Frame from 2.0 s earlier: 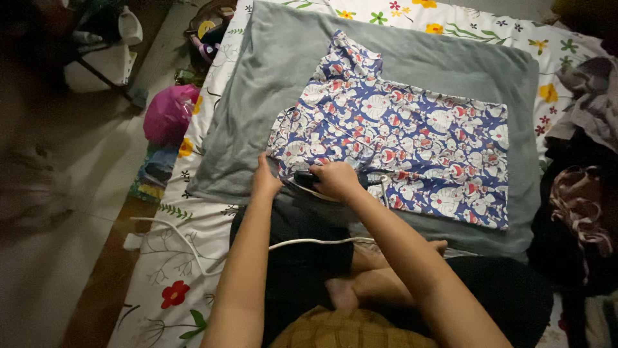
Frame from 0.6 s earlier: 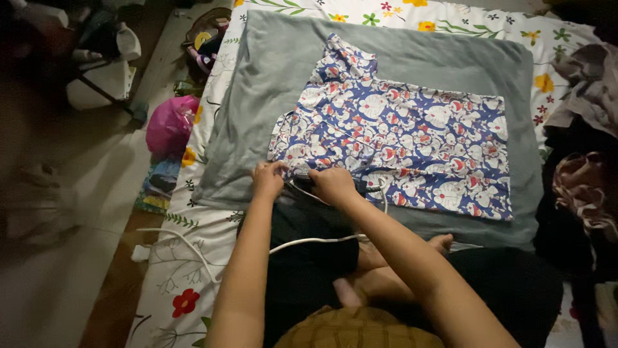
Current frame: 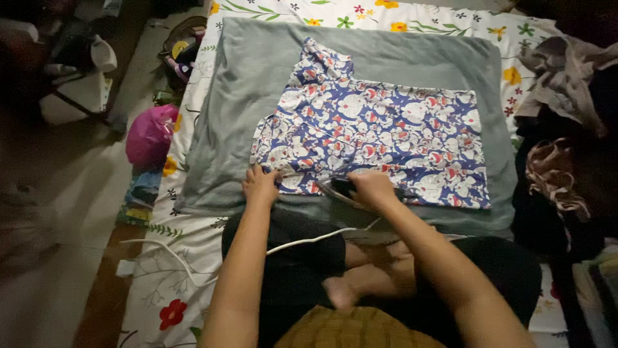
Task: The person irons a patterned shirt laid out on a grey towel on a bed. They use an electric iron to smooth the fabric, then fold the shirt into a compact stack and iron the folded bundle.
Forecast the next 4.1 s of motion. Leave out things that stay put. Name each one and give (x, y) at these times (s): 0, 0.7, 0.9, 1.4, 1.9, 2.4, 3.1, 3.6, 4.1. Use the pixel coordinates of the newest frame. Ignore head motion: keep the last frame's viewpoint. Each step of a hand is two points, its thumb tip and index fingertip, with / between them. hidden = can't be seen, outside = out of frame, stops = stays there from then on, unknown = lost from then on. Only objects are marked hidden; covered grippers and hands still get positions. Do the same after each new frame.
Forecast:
black and silver electric iron: (359, 194) (410, 192) (398, 189) (421, 191) (448, 197) (479, 204) (477, 201) (468, 198) (474, 202)
left hand: (275, 191)/(280, 179) (276, 181)/(276, 178) (310, 175)/(315, 164) (344, 195)/(342, 168) (364, 199)/(364, 173) (370, 203)/(367, 174) stops
right hand: (352, 190)/(352, 180) (407, 186)/(413, 176) (398, 186)/(399, 174) (424, 188)/(429, 180) (448, 195)/(448, 180) (483, 189)/(491, 182) (482, 188)/(494, 186) (471, 190)/(478, 180) (479, 191)/(486, 181)

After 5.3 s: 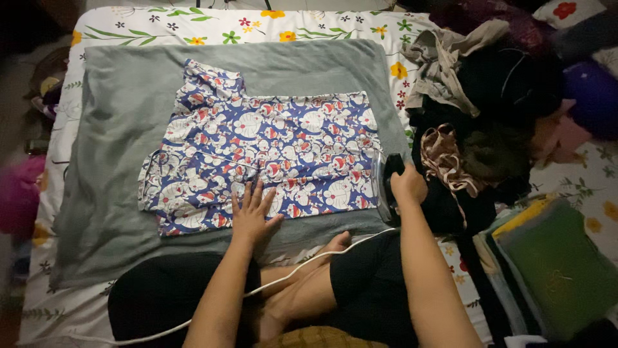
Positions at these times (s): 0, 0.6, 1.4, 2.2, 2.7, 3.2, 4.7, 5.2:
black and silver electric iron: (391, 186) (328, 194) (369, 189) (372, 182) (376, 182) (377, 187) (345, 188) (352, 195)
left hand: (281, 217)/(272, 188) (271, 209)/(252, 183) (272, 211)/(253, 184) (271, 213)/(252, 186) (271, 213)/(252, 186) (271, 213)/(252, 185) (255, 218)/(241, 186) (256, 216)/(241, 186)
right hand: (396, 173)/(405, 169) (325, 180)/(320, 180) (366, 178)/(369, 174) (377, 172)/(383, 164) (380, 173)/(389, 166) (380, 181)/(386, 171) (347, 178)/(347, 174) (350, 184)/(351, 180)

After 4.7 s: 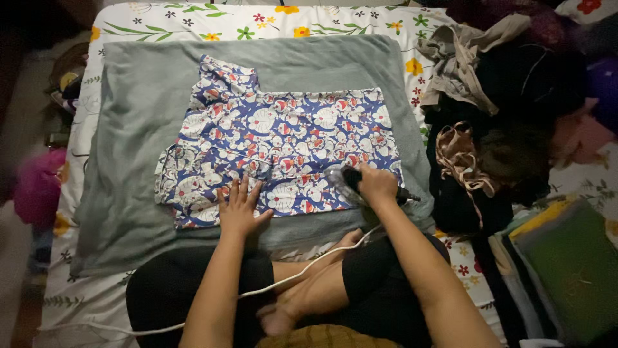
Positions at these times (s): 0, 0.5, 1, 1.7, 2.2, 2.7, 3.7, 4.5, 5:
black and silver electric iron: (361, 187) (369, 194) (369, 198) (378, 186) (386, 193) (366, 187) (324, 184) (339, 191) (366, 189)
right hand: (364, 176)/(364, 172) (367, 183)/(368, 178) (366, 192)/(367, 184) (384, 177)/(388, 169) (389, 181)/(392, 171) (371, 183)/(370, 170) (327, 178)/(327, 173) (340, 185)/(337, 180) (365, 184)/(367, 176)

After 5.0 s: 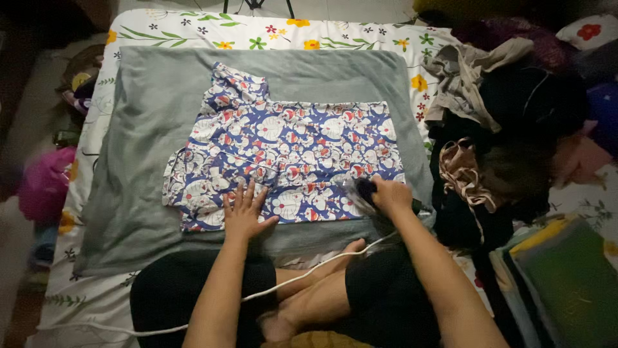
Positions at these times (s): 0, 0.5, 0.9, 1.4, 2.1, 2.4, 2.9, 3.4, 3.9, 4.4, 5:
black and silver electric iron: (375, 197) (391, 188) (388, 198) (393, 200) (380, 184) (297, 194) (281, 193) (282, 192) (264, 196) (245, 201) (243, 180)
left hand: (278, 221)/(265, 187) (278, 220)/(263, 186) (278, 220)/(265, 187) (278, 221)/(265, 188) (269, 211)/(250, 176) (231, 219)/(210, 180) (226, 229)/(206, 182) (216, 221)/(195, 188) (204, 221)/(186, 220) (201, 224)/(185, 220) (201, 225)/(183, 219)
right hand: (374, 192)/(376, 184) (395, 179)/(404, 174) (391, 191)/(396, 182) (394, 194)/(399, 184) (384, 183)/(392, 173) (299, 188)/(298, 180) (278, 185)/(279, 181) (282, 185)/(282, 177) (263, 188)/(261, 184) (238, 197)/(232, 188) (241, 172)/(245, 164)

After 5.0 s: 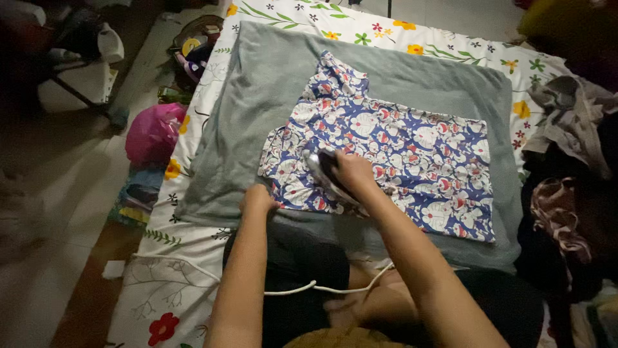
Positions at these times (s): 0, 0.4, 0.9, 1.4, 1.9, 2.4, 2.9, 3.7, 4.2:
black and silver electric iron: (333, 174) (336, 176) (335, 170) (341, 166) (364, 170) (386, 189) (405, 210) (475, 228) (515, 231)
left hand: (280, 207)/(264, 197) (280, 207)/(266, 200) (279, 208)/(264, 198) (280, 208)/(266, 200) (287, 194)/(269, 177) (324, 203)/(318, 173) (323, 205)/(318, 174) (322, 209)/(320, 177) (380, 219)/(374, 199)
right hand: (333, 166)/(338, 158) (335, 170)/(335, 163) (335, 162)/(337, 153) (342, 159)/(342, 148) (362, 162)/(360, 151) (384, 184)/(384, 170) (404, 209)/(401, 191) (474, 222)/(481, 208) (514, 215)/(528, 214)

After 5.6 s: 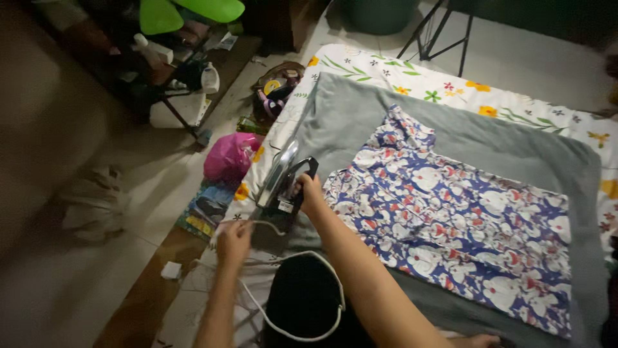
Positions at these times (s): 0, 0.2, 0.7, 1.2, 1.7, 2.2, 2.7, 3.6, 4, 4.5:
blue cartoon-patterned shirt: (449, 217) (449, 217) (449, 217) (422, 233) (440, 221) (429, 246) (428, 245) (432, 247) (423, 247) (423, 250)
left hand: (250, 224)/(245, 225) (256, 227)/(250, 226) (337, 191)/(334, 183) (387, 144)/(375, 136) (387, 118)/(386, 115) (347, 230)/(347, 218) (345, 184)/(347, 179) (358, 168)/(348, 158) (345, 172)/(329, 168) (343, 166)/(334, 170)
right hand: (298, 178)/(302, 177) (305, 180)/(310, 179) (385, 202)/(382, 191) (530, 218)/(528, 202) (572, 206)/(574, 203) (545, 291)/(548, 281) (561, 244)/(566, 237) (561, 249)/(577, 254) (555, 252)/(570, 256) (546, 249)/(551, 255)

